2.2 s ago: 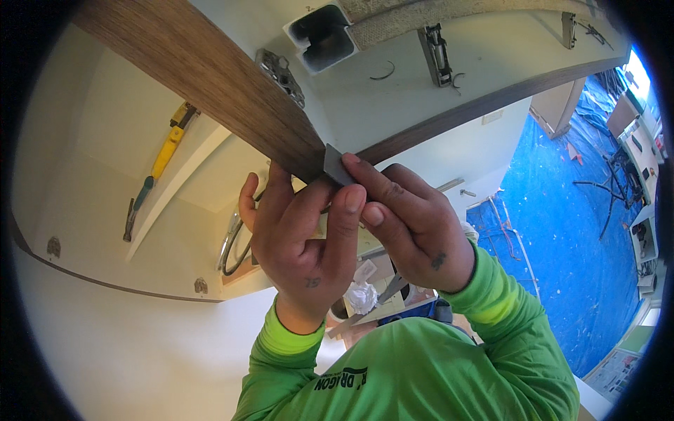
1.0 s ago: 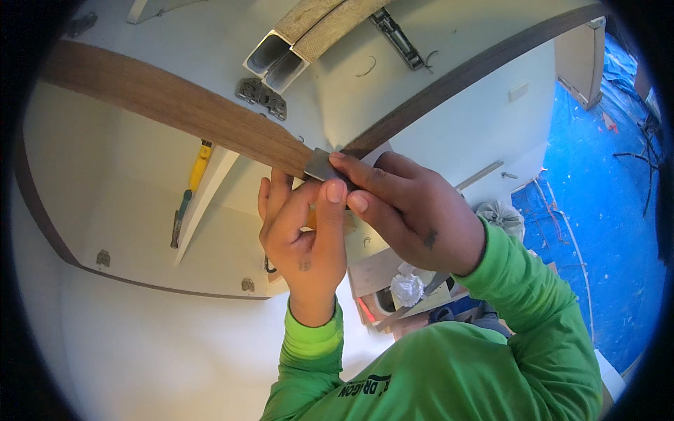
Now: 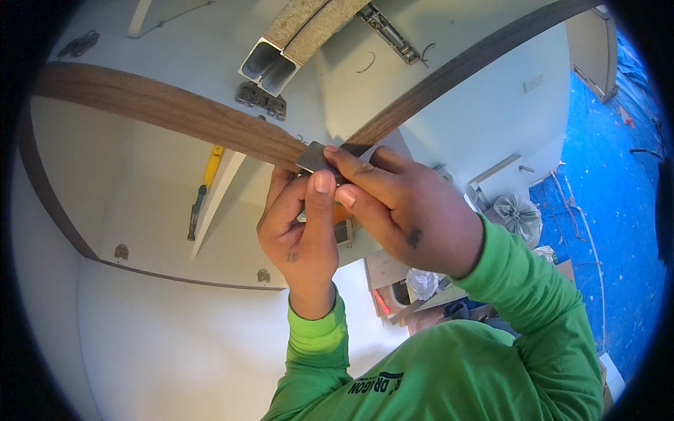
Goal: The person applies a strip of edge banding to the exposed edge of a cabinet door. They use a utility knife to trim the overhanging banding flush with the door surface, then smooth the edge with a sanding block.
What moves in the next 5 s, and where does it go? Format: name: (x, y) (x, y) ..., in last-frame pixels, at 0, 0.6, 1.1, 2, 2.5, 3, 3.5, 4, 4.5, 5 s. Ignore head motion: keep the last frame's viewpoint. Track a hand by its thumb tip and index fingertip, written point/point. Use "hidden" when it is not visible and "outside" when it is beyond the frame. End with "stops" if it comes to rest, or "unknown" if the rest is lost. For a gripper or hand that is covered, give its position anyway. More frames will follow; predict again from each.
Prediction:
flat steel trimming blade: (320, 163) (323, 164) (316, 157) (322, 159) (315, 151) (312, 144) (328, 159) (318, 146) (389, 146) (333, 162)
left hand: (323, 172)/(331, 172) (325, 175)/(331, 172) (320, 168)/(327, 168) (327, 173)/(326, 168) (319, 162)/(325, 161) (308, 151)/(317, 152) (329, 166)/(330, 167) (324, 160)/(328, 166) (317, 131)/(264, 150) (323, 176)/(316, 175)
right hand: (352, 197)/(341, 157) (350, 199)/(343, 155) (348, 189)/(338, 149) (355, 193)/(343, 153) (344, 187)/(337, 147) (333, 179)/(330, 148) (357, 194)/(337, 150) (346, 179)/(333, 142) (394, 178)/(380, 132) (363, 187)/(339, 148)

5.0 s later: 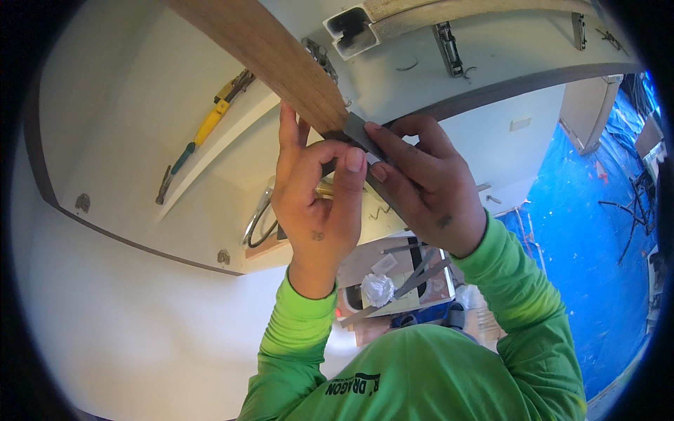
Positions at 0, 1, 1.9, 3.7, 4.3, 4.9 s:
flat steel trimming blade: (364, 140) (355, 139) (353, 135) (346, 120) (346, 111) (348, 128)
left hand: (353, 151)/(343, 149) (354, 148)/(359, 166) (352, 143)/(357, 151) (349, 125)/(353, 133) (342, 118)/(345, 125) (354, 137)/(349, 143)
right hand: (385, 170)/(374, 129) (380, 177)/(370, 136) (379, 175)/(369, 134) (367, 164)/(362, 134) (362, 152)/(360, 122) (374, 168)/(366, 134)

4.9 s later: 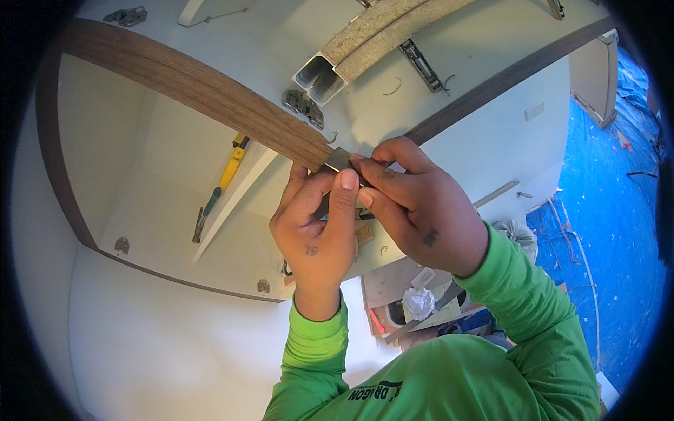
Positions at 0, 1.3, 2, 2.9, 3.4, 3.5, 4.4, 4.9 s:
flat steel trimming blade: (343, 163) (468, 214) (522, 247) (496, 259) (522, 263) (527, 262) (446, 211) (351, 159)
left hand: (348, 172)/(348, 176) (309, 164)/(335, 156) (316, 219)/(308, 223) outside (287, 136)/(283, 134) (274, 135)/(274, 135) (273, 159)/(247, 127) (344, 177)/(272, 127)
right hand: (373, 196)/(362, 166) (476, 237)/(463, 204) (520, 257)/(508, 251) (502, 262)/(490, 246) (524, 261)/(508, 258) (527, 261)/(514, 252) (444, 227)/(433, 199) (368, 184)/(367, 157)

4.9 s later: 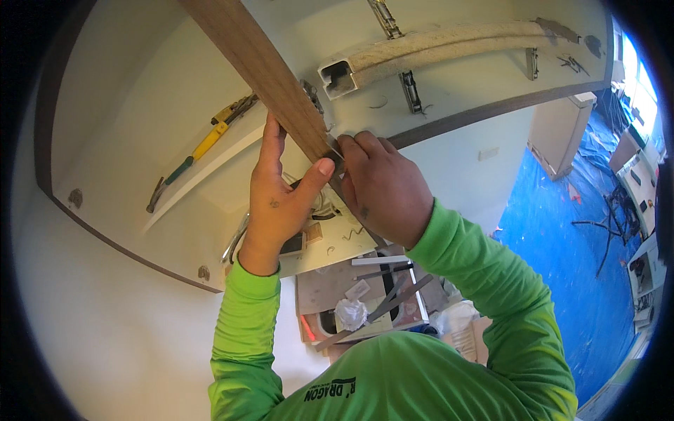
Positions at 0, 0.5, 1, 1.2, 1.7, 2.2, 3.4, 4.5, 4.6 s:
flat steel trimming blade: (337, 151) (337, 147) (348, 143) (350, 141) (348, 134) (348, 129) (331, 146) (325, 148) (325, 146)
left hand: (331, 162)/(275, 108) (337, 159)/(280, 100) (341, 158)/(283, 106) (346, 155)/(296, 101) (347, 149)/(292, 109) (339, 141)/(293, 103) (330, 156)/(289, 107) (334, 161)/(290, 114) (332, 159)/(291, 113)
right hand: (345, 175)/(349, 152) (341, 168)/(346, 145) (355, 162)/(348, 136) (358, 160)/(348, 132) (358, 154)/(350, 132) (357, 158)/(357, 143) (335, 168)/(342, 151) (334, 175)/(341, 158) (331, 172)/(341, 157)

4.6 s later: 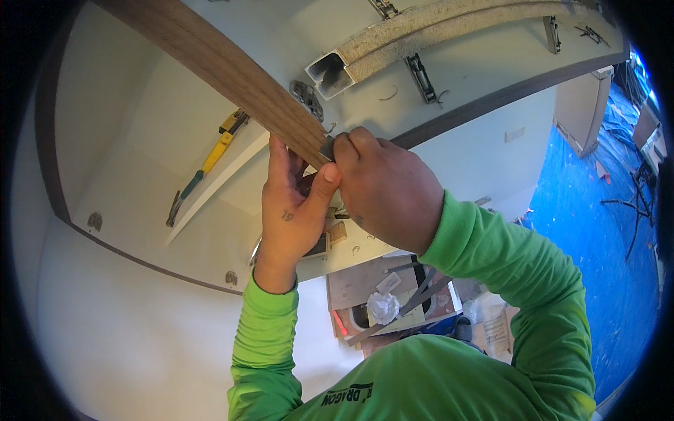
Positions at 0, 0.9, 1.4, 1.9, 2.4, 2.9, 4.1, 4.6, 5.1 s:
flat steel trimming blade: (330, 151) (330, 150) (327, 146) (325, 139) (331, 147) (327, 137) (475, 281) (450, 253) (375, 191)
left hand: (337, 166)/(289, 117) (336, 162)/(291, 117) (331, 157)/(292, 117) (328, 151)/(294, 116) (335, 160)/(290, 116) (326, 151)/(292, 116) (292, 156)/(328, 142) (331, 202)/(335, 188) (379, 192)/(387, 170)
right hand: (340, 178)/(350, 160) (349, 186)/(352, 160) (347, 184)/(349, 157) (336, 162)/(343, 154) (345, 171)/(348, 159) (331, 160)/(341, 154) (470, 265)/(456, 262) (448, 268)/(438, 245) (388, 227)/(374, 177)

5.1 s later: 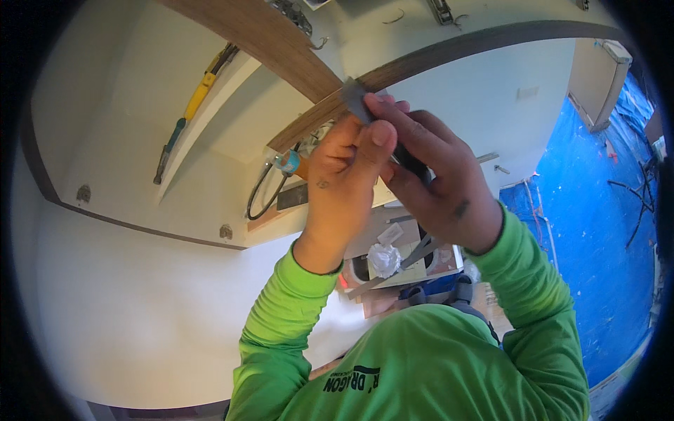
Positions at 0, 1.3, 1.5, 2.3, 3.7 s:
flat steel trimming blade: (377, 122) (347, 102) (346, 104) (343, 101) (335, 88)
left hand: (382, 121)/(393, 100) (320, 103)/(368, 98) (318, 105)/(369, 101) (320, 102)/(370, 101) (305, 85)/(361, 90)
right hand: (393, 167)/(377, 105) (373, 148)/(361, 98) (372, 148)/(361, 101) (371, 148)/(360, 99) (361, 129)/(348, 87)

